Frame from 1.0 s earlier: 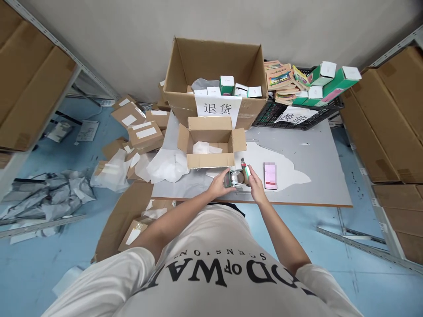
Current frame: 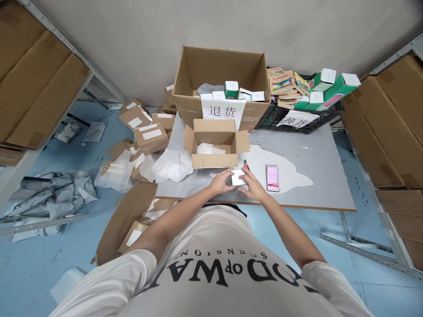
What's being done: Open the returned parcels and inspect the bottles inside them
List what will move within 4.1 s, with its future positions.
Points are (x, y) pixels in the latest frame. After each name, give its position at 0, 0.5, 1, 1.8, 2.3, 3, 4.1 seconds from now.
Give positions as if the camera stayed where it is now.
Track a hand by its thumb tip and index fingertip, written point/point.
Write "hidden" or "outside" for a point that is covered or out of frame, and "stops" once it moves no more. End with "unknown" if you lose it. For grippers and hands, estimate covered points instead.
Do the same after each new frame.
green and white bottle box: (236, 178) (237, 180) (237, 178) (246, 168) (218, 44) (192, 92) hidden
left hand: (235, 188)/(236, 176) (232, 190)/(237, 178) (215, 172)/(213, 163) (211, 171)/(211, 161) stops
right hand: (237, 190)/(237, 178) (240, 190)/(238, 182) (240, 186)/(238, 179) (251, 177)/(253, 167) (222, 46)/(225, 28) (193, 96)/(191, 88) unknown

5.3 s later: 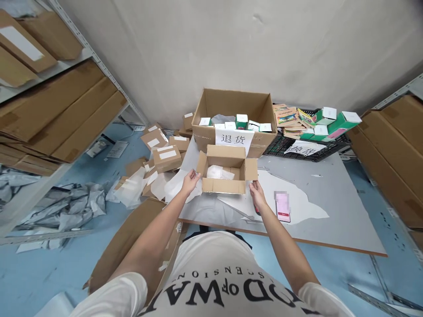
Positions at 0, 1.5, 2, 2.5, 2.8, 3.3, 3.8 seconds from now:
open cardboard box with white padding: (225, 171) hidden (166, 143) stops

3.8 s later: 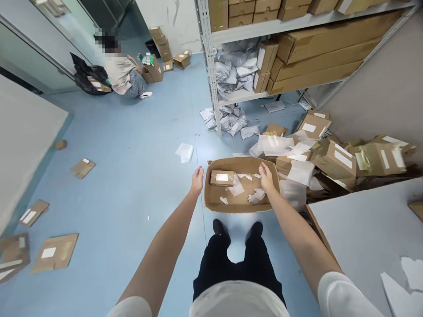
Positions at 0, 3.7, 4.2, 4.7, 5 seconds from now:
taped cardboard parcel with white labels: (222, 178) (396, 251) outside outside outside
left hand: (201, 168)/(202, 166) (350, 192)/(344, 200) outside unknown
right hand: (260, 167)/(260, 162) outside outside outside outside

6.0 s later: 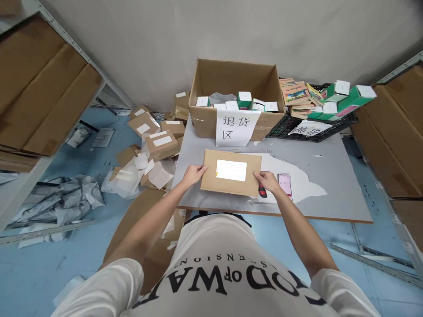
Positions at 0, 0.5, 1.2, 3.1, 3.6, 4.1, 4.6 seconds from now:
right hand: (253, 174)/(256, 182) (249, 172)/(252, 179) (247, 197)/(249, 183) (247, 198)/(248, 185) (253, 178)/(251, 179) (250, 173)/(253, 182) (256, 178)/(253, 176)

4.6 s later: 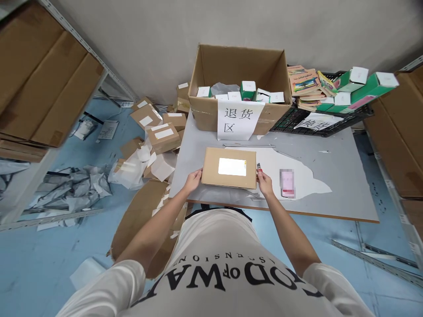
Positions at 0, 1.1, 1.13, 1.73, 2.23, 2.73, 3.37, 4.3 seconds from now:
red and black utility knife: (259, 168) (259, 168) (259, 168) (259, 168) (259, 168) (260, 174) hidden (218, 154)
left hand: (203, 172)/(205, 169) (206, 161)/(206, 163) (207, 160)/(206, 162) (210, 154)/(207, 156) (209, 164)/(204, 156) (222, 180)/(222, 168) stops
right hand: (258, 173)/(255, 171) (253, 166)/(257, 176) (253, 165)/(257, 176) (252, 159)/(254, 168) (265, 173)/(266, 171) (258, 183)/(263, 174) unknown

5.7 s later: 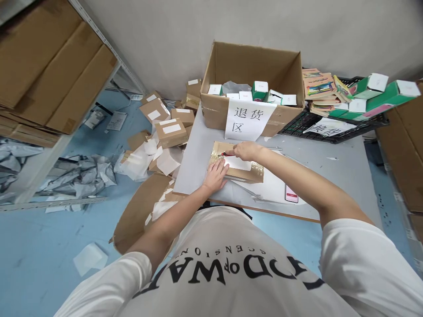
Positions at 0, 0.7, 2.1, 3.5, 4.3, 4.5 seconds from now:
red and black utility knife: hidden (246, 157) (289, 173) (278, 172) stops
left hand: (226, 182)/(229, 166) (226, 181)/(228, 166) (228, 182)/(229, 165) (240, 178)/(235, 154) (241, 179)/(235, 155) unknown

